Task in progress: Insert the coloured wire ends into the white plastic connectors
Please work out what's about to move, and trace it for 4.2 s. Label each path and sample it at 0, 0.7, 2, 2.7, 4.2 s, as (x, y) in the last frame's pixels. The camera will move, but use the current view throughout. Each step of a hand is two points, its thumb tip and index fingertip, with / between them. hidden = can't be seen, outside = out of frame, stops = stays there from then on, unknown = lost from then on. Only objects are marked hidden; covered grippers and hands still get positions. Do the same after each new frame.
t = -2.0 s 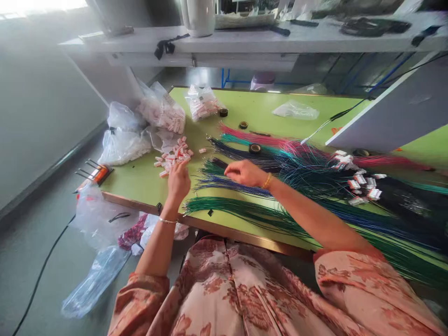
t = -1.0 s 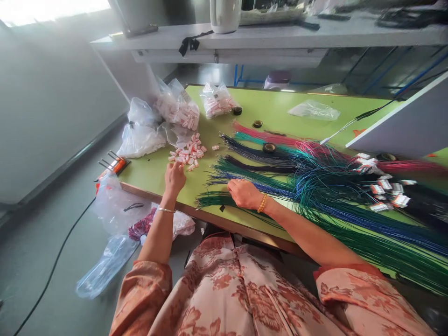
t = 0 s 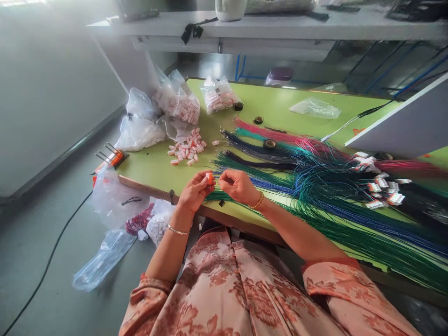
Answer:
white and orange plastic connector: (209, 177) (223, 182) (221, 185) (221, 183) (232, 185)
green wire: (280, 205) (288, 211) (286, 211) hidden hidden
blue wire: hidden hidden hidden (288, 191) (298, 201)
left hand: (210, 178)/(210, 173) (226, 180)/(222, 179) (226, 184)/(222, 182) (223, 180)/(221, 178) (238, 184)/(232, 183)
right hand: (220, 183)/(222, 187) (227, 186)/(228, 191) (239, 170)/(239, 172) (228, 175)/(229, 176) (236, 190)/(238, 193)

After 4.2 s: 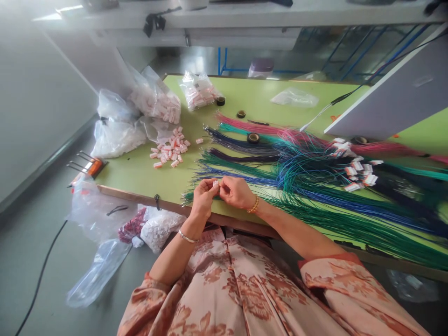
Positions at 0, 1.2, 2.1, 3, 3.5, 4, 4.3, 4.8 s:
white and orange plastic connector: (216, 185) (214, 182) (213, 177) (220, 178) (222, 180) (222, 180) (217, 175) (214, 177)
dark green wire: hidden (270, 171) (272, 180) (282, 188) (283, 189) (284, 190) hidden hidden
left hand: (221, 183)/(216, 183) (217, 181)/(215, 179) (215, 178)/(213, 174) (221, 179)/(218, 174) (225, 180)/(220, 177) (224, 181)/(220, 177) (220, 175)/(218, 172) (217, 176)/(214, 174)
right hand: (220, 189)/(223, 192) (217, 155)/(216, 156) (220, 174)/(221, 176) (229, 180)/(231, 186) (225, 182)/(230, 187) (227, 185)/(228, 189) (233, 162)/(232, 166) (231, 155)/(230, 157)

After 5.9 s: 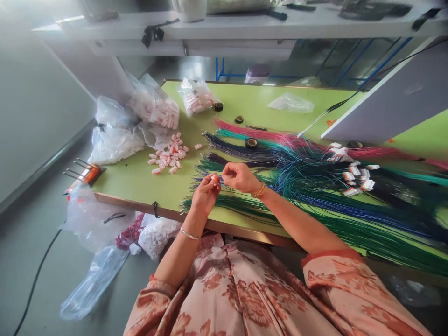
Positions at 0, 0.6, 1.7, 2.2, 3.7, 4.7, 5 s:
white and orange plastic connector: (214, 178) (219, 180) (217, 176) (214, 178) (229, 171) (223, 167) (222, 168)
black wire: (273, 175) (279, 184) hidden hidden hidden hidden hidden
dark blue wire: hidden hidden hidden (274, 159) (282, 174) hidden hidden
left hand: (217, 180)/(214, 175) (221, 180)/(218, 176) (221, 175)/(219, 173) (218, 177)/(214, 175) (231, 171)/(228, 167) (227, 166)/(224, 164) (226, 167)/(223, 166)
right hand: (224, 179)/(225, 180) (227, 182)/(228, 184) (228, 169)/(228, 172) (236, 153)/(235, 155) (236, 173)/(237, 176) (232, 142)/(231, 145) (224, 143)/(224, 145)

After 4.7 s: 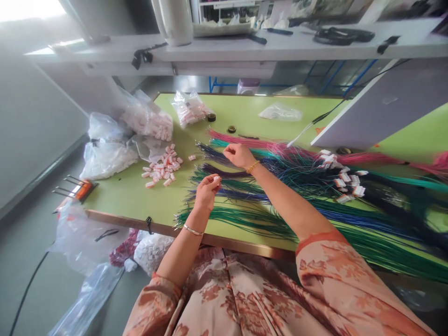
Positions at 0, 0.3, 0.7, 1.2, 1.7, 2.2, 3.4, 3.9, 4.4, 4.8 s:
white and orange plastic connector: (217, 179) (216, 180) (217, 180) (215, 178) (216, 177) (218, 178) (220, 170) (218, 170) stops
dark blue wire: hidden hidden (264, 159) (259, 163) (268, 176) (269, 178) hidden hidden hidden hidden
left hand: (221, 179)/(217, 177) (220, 179)/(217, 178) (220, 179)/(218, 178) (218, 178)/(216, 177) (219, 177)/(216, 174) (222, 178)/(218, 175) (224, 169)/(220, 167) (221, 168)/(218, 166) stops
right hand: (225, 154)/(224, 157) (218, 154)/(218, 155) (216, 146)/(215, 147) (205, 155)/(206, 158) (224, 178)/(225, 181) (223, 179)/(224, 181) (234, 144)/(232, 144) (235, 144)/(233, 143) (243, 130)/(244, 133) (218, 141)/(218, 142)

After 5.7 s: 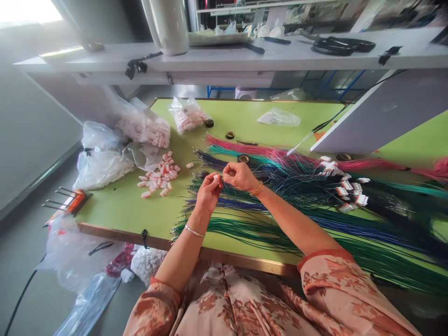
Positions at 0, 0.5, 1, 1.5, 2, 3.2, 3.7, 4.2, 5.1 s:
white and orange plastic connector: (217, 177) (218, 179) (216, 180) (214, 177) (214, 177) (215, 177) (218, 178) (219, 178) (226, 177)
teal wire: (273, 173) (270, 175) (270, 180) (255, 185) hidden hidden hidden hidden hidden
pink wire: hidden hidden hidden hidden (275, 151) (265, 153) (267, 163) (262, 162) (272, 175)
right hand: (224, 178)/(225, 178) (223, 179)/(223, 180) (221, 181)/(222, 182) (238, 140)/(236, 141) (236, 145)/(234, 145) (213, 160)/(213, 161) (226, 178)/(226, 179) (226, 179)/(225, 182) (227, 188)/(226, 177)

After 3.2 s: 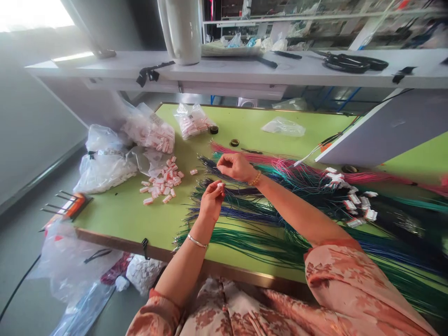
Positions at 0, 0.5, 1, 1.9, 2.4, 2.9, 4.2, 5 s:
white and orange plastic connector: (221, 186) (224, 186) (224, 187) (232, 186) (367, 170) (351, 179) hidden hidden
pink wire: (273, 164) (275, 174) (269, 173) (280, 186) hidden hidden hidden hidden
green wire: hidden hidden hidden hidden hidden hidden (265, 247) (283, 256)
left hand: (223, 185)/(219, 182) (226, 187)/(223, 182) (228, 188)/(224, 184) (233, 190)/(229, 187) (225, 186)/(223, 179) (220, 183)/(224, 178) (169, 203)/(170, 198) (200, 217)/(200, 210)
right hand: (219, 169)/(219, 170) (232, 187)/(232, 188) (231, 188)/(231, 191) (232, 198)/(231, 186) (352, 173)/(353, 171) (343, 183)/(360, 172) (190, 221)/(189, 222) (209, 225)/(211, 228)

